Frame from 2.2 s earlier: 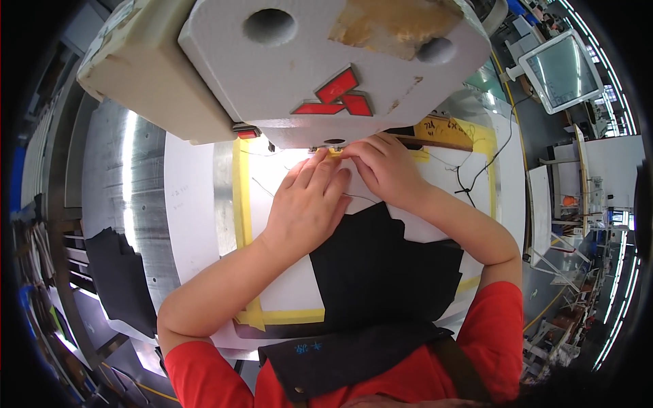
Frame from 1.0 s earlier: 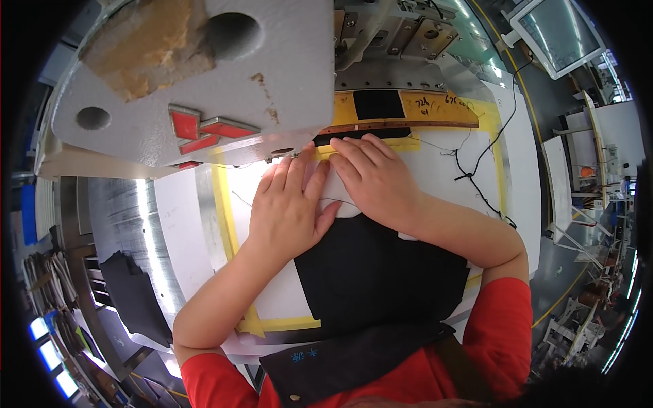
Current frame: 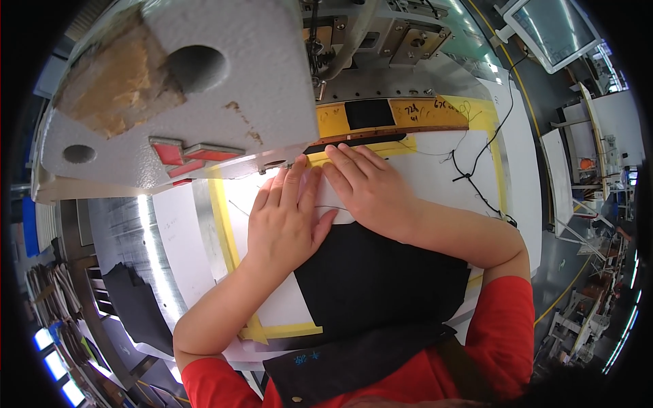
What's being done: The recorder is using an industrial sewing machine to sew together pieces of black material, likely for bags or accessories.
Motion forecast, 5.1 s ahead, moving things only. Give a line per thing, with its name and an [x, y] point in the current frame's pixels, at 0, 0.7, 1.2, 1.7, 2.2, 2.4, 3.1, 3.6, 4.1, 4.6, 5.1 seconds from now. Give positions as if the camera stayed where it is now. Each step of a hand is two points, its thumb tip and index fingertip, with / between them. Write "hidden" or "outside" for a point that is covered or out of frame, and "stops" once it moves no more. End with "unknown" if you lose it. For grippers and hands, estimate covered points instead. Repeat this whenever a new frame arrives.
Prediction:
black fabric panel with grey backing: [371, 273] [371, 273] [371, 273] [371, 273] [371, 273] [377, 276] [334, 263] [369, 297] [373, 254] [371, 252] [365, 258]
thread snips on a black cord: [510, 219] [510, 219] [510, 219] [510, 219] [510, 219] [510, 219] [510, 219] [510, 219] [510, 219] [487, 206] [511, 222]
left hand: [325, 210]/[313, 169] [302, 200]/[298, 180] [304, 195]/[300, 178] [307, 194]/[306, 179] [315, 211]/[309, 201] [346, 258]/[336, 234] [265, 256]/[278, 249] [309, 295]/[315, 290] [337, 235]/[327, 215] [333, 239]/[345, 225] [245, 206]/[271, 230]
right hand: [344, 186]/[331, 163] [317, 161]/[315, 154] [313, 157]/[323, 149] [316, 152]/[323, 152] [379, 241]/[374, 216] [377, 249]/[373, 228] [388, 277]/[392, 242] [346, 266]/[336, 248] [379, 212]/[383, 197] [467, 213]/[469, 194] [386, 210]/[381, 202]

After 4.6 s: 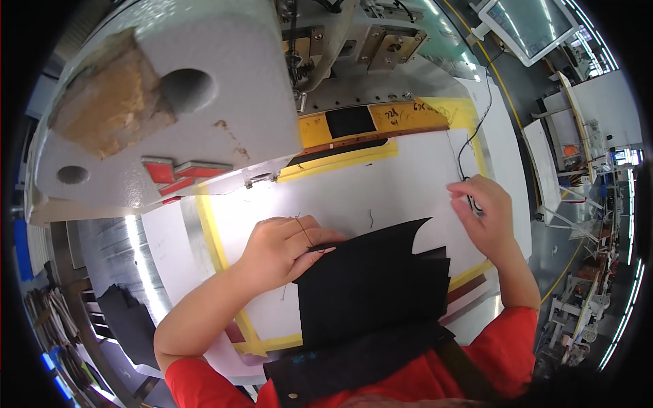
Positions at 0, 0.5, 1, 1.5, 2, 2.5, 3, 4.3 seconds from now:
black fabric panel with grey backing: [362, 260] [358, 267] [341, 210] [344, 217] [345, 216] [343, 218] [341, 216] [337, 200]
thread snips on a black cord: [474, 205] [499, 219] stops
left hand: [323, 251]/[334, 236] [233, 224]/[261, 245] [193, 280]/[178, 258] [317, 225]/[303, 183] [320, 228]/[300, 181] [321, 229]/[299, 181] [320, 227]/[300, 180] [308, 231]/[293, 178]
right hand: [455, 214]/[456, 194] [374, 218]/[368, 210] [325, 168]/[330, 162] [306, 154]/[322, 151] [301, 157]/[318, 154] [302, 154]/[315, 153] [301, 159]/[319, 155] [372, 199]/[372, 158]

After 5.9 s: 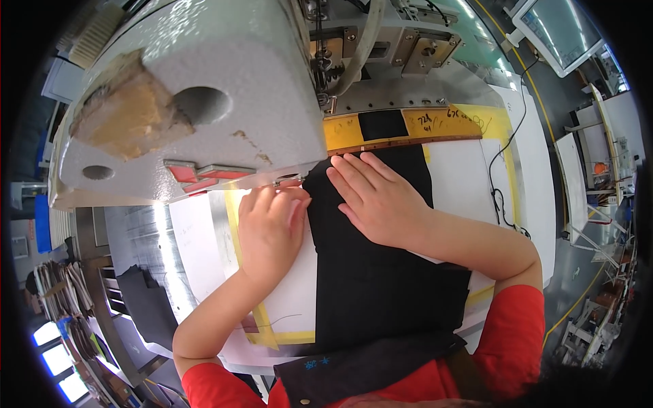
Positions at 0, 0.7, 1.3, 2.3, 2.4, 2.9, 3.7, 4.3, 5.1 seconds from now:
black fabric panel with grey backing: [362, 209] [363, 213] [365, 214] [365, 212] [367, 209] [362, 191] [354, 153] [325, 151] [243, 187]
left hand: [299, 201]/[293, 191] [308, 203]/[311, 195] [323, 214]/[317, 189] [338, 236]/[332, 204] [326, 220]/[329, 203] [294, 223]/[293, 217] [274, 200]/[265, 183] [255, 168]/[246, 150] [202, 222]/[203, 216]
right hand: [342, 208]/[336, 170] [347, 209]/[336, 171] [346, 210]/[338, 172] [362, 232]/[347, 190] [375, 241]/[353, 204] [397, 225]/[368, 201] [397, 195]/[399, 157] [352, 204]/[351, 157] [351, 241]/[331, 221]

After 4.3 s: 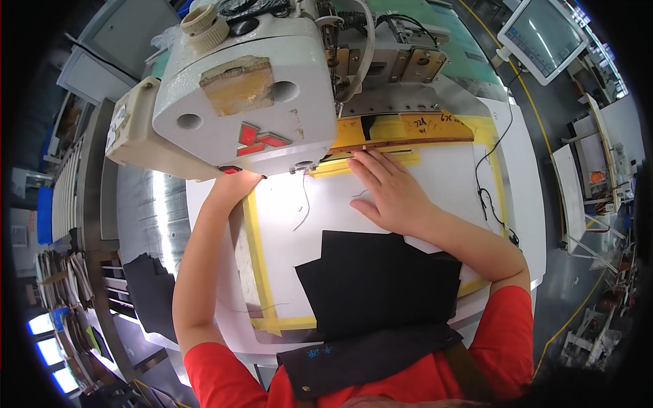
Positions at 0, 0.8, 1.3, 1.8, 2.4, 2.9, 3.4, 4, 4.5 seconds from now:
black fabric panel with grey backing: [332, 156] [260, 180] [282, 287] [289, 285] [203, 248] [230, 301] [270, 297] [274, 280] [288, 287]
left hand: [268, 168]/[260, 153] [220, 209]/[221, 204] [261, 274]/[248, 246] [269, 284]/[261, 258] [147, 250]/[143, 231] [186, 287]/[189, 270] [247, 264]/[238, 259] [262, 259]/[260, 251] [278, 270]/[278, 253]
right hand: [355, 201]/[355, 159] [353, 230]/[337, 209] [282, 265]/[269, 263] [349, 250]/[349, 255] [464, 331]/[462, 327] [273, 287]/[237, 256] [325, 215]/[322, 212] [327, 231]/[319, 228] [318, 247]/[317, 248]

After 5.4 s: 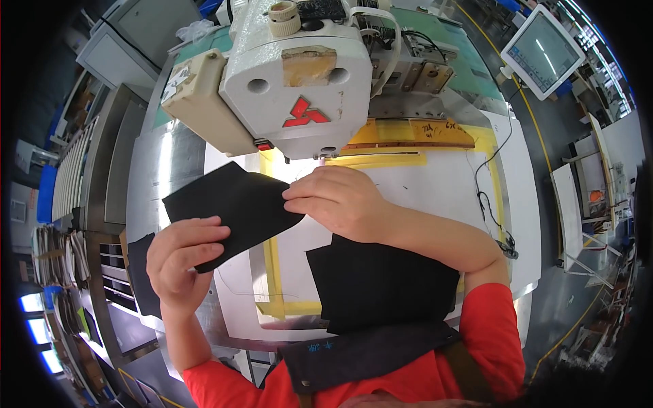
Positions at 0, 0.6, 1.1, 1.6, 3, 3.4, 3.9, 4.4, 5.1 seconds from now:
black fabric panel with grey backing: [233, 209] [361, 160] [391, 154] [380, 151] [375, 153] [374, 152] [373, 152] [379, 153] [379, 153]
black fabric panel: [380, 283] [380, 283] [380, 283] [380, 283] [380, 283] [380, 283] [380, 283] [368, 269] [373, 240]
thread snips on a black cord: [507, 247] [507, 247] [496, 246] [520, 224] stops
left hand: [219, 243]/[215, 240] [322, 241]/[327, 215] [357, 210]/[361, 171] [379, 207]/[374, 165] [360, 214]/[358, 174] [355, 214]/[354, 172] [357, 213]/[354, 172] [357, 271]/[358, 240] [348, 216]/[352, 196]
right hand: [308, 209]/[295, 205] [396, 175]/[391, 157] [488, 243]/[495, 220] [432, 211]/[432, 182] [390, 201]/[398, 163] [387, 201]/[394, 165] [388, 202]/[394, 166] [389, 272]/[391, 251] [381, 204]/[382, 195]

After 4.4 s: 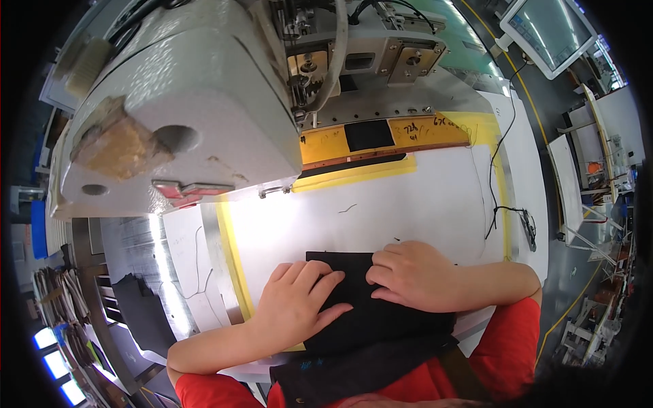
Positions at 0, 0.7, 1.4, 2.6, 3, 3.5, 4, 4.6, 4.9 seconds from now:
black fabric panel: [355, 291] [358, 263] [359, 224] [357, 208] [349, 209] [346, 216] [350, 213] [352, 220] [356, 221]
left hand: [341, 301]/[338, 269] [324, 241]/[326, 218] [327, 236]/[320, 197] [321, 228]/[317, 183] [323, 227]/[316, 183] [328, 230]/[318, 185] [332, 235]/[317, 186] stops
right hand: [379, 297]/[379, 274] [363, 225]/[363, 213] [340, 167]/[353, 162] [393, 157]/[401, 149] [379, 209]/[378, 178] [354, 212]/[349, 176] [374, 214]/[373, 173] [365, 216]/[360, 174] [368, 213]/[362, 173]

